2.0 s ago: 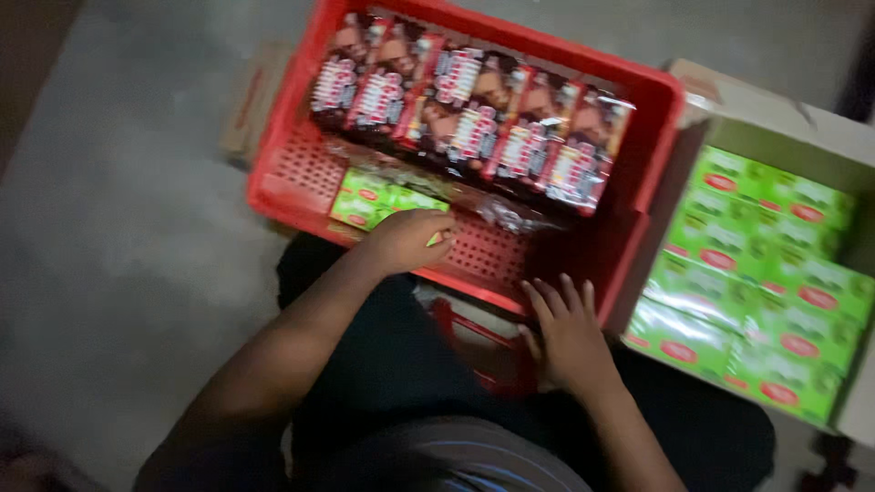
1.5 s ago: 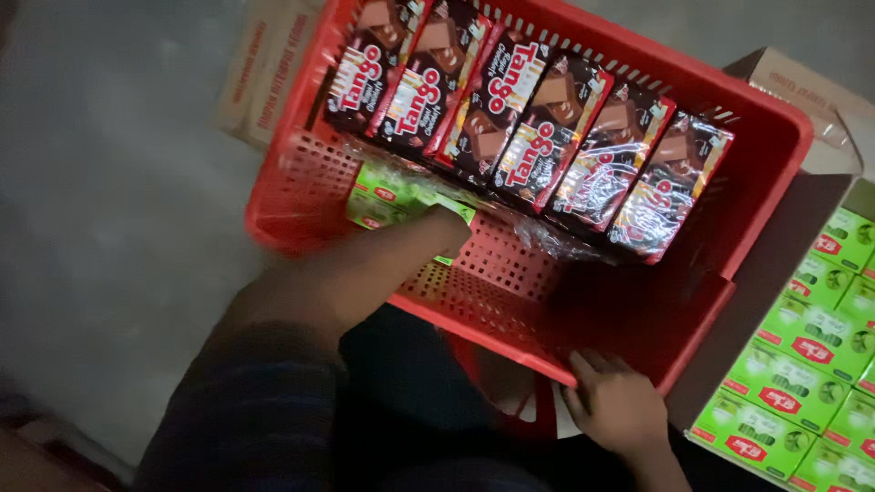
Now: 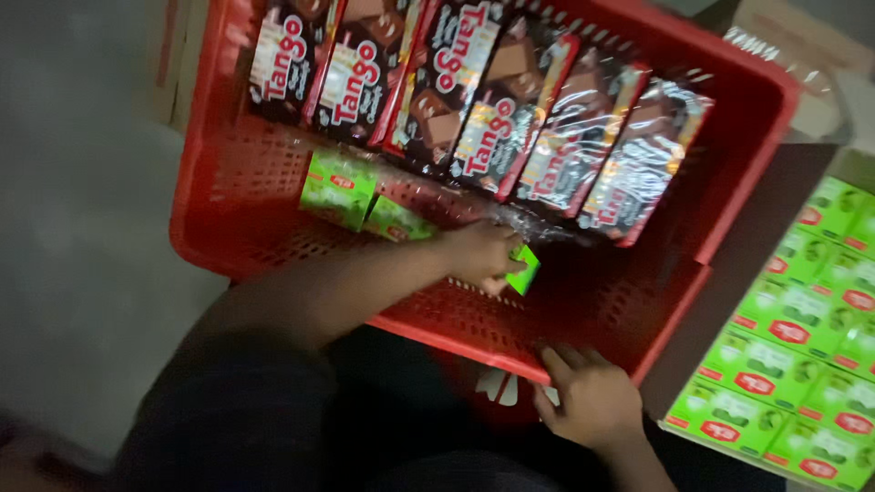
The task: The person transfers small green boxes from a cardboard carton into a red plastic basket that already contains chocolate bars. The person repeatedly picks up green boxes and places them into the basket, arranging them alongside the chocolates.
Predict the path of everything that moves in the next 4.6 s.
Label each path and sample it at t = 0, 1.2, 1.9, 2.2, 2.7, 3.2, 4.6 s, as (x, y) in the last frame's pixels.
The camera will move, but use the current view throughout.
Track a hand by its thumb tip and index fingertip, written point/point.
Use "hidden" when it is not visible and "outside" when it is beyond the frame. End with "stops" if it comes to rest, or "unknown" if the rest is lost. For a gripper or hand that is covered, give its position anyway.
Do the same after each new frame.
small green tea box: (511, 267) outside outside outside (837, 264) stops
small green tea box: (399, 221) (399, 221) (399, 221) (399, 221) (399, 221) (399, 221) (410, 240)
left hand: (501, 286)/(527, 270) outside outside/(785, 456) (660, 463)/(733, 422) (665, 470)/(737, 426) (673, 472)/(741, 426) (396, 337)/(398, 321)
right hand: (536, 397)/(540, 354) outside outside outside (793, 324)/(857, 252) outside (539, 385)/(556, 357)

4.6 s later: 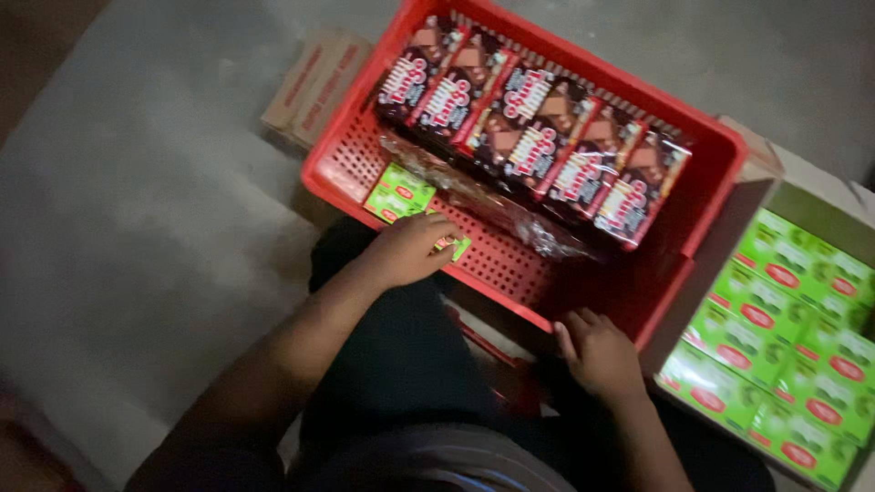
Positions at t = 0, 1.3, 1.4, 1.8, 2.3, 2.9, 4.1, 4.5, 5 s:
small green tea box: (448, 245) (456, 259) (464, 262) (508, 254) (565, 349) (839, 396) (807, 303) (827, 309) (842, 313)
left hand: (452, 255)/(454, 247) (441, 239)/(452, 232) (448, 258)/(466, 232) (491, 273)/(511, 217) (623, 433)/(600, 386) (658, 418)/(711, 364) (646, 393)/(687, 360) stops
right hand: (551, 333)/(566, 324) (551, 328)/(560, 342) (552, 327)/(561, 341) (558, 326)/(564, 316) (626, 429)/(665, 366) outside (859, 345)/outside (861, 350)/outside (855, 352)/outside

